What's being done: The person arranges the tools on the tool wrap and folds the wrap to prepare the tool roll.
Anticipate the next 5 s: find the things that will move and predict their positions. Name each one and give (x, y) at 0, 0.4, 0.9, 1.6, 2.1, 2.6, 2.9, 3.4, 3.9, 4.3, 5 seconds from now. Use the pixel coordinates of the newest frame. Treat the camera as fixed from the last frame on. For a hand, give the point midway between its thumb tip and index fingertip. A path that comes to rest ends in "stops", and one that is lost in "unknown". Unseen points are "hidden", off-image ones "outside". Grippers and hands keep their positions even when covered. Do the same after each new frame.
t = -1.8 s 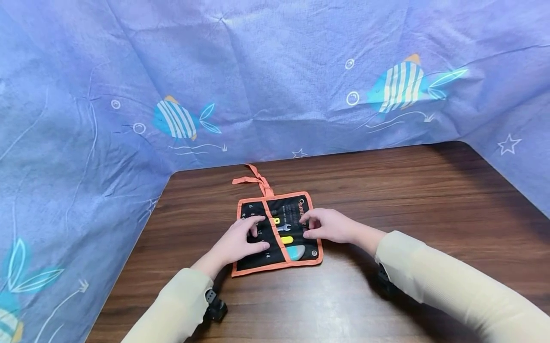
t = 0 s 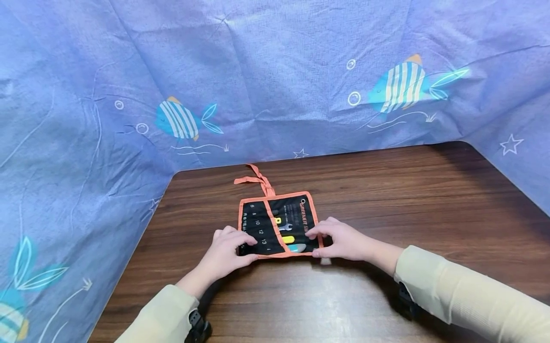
left hand: (257, 253) (256, 241) (257, 234) (255, 238) (256, 241) (257, 239) (258, 238) (259, 234) (259, 234) (259, 233) (259, 226)
right hand: (309, 247) (303, 245) (298, 240) (299, 232) (298, 234) (297, 233) (297, 232) (297, 230) (293, 228) stops

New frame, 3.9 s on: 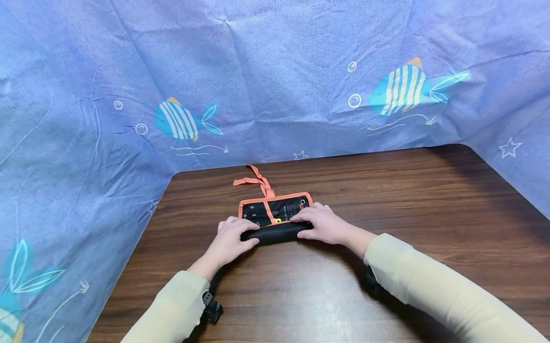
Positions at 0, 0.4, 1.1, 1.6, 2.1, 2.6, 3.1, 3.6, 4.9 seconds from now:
left hand: (259, 236) (259, 235) (259, 228) (261, 232) (261, 231) (261, 229) (261, 227) (265, 228) (263, 217)
right hand: (293, 230) (291, 233) (290, 230) (290, 229) (290, 225) (290, 225) (288, 225) (292, 225) (291, 217)

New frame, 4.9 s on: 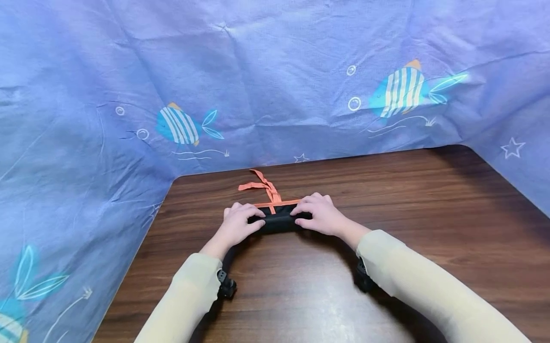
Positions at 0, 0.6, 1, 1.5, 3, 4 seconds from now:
left hand: (265, 221) (263, 218) (268, 222) (272, 220) (269, 209) (269, 207)
right hand: (293, 220) (295, 220) (296, 221) (297, 222) (293, 208) (294, 207)

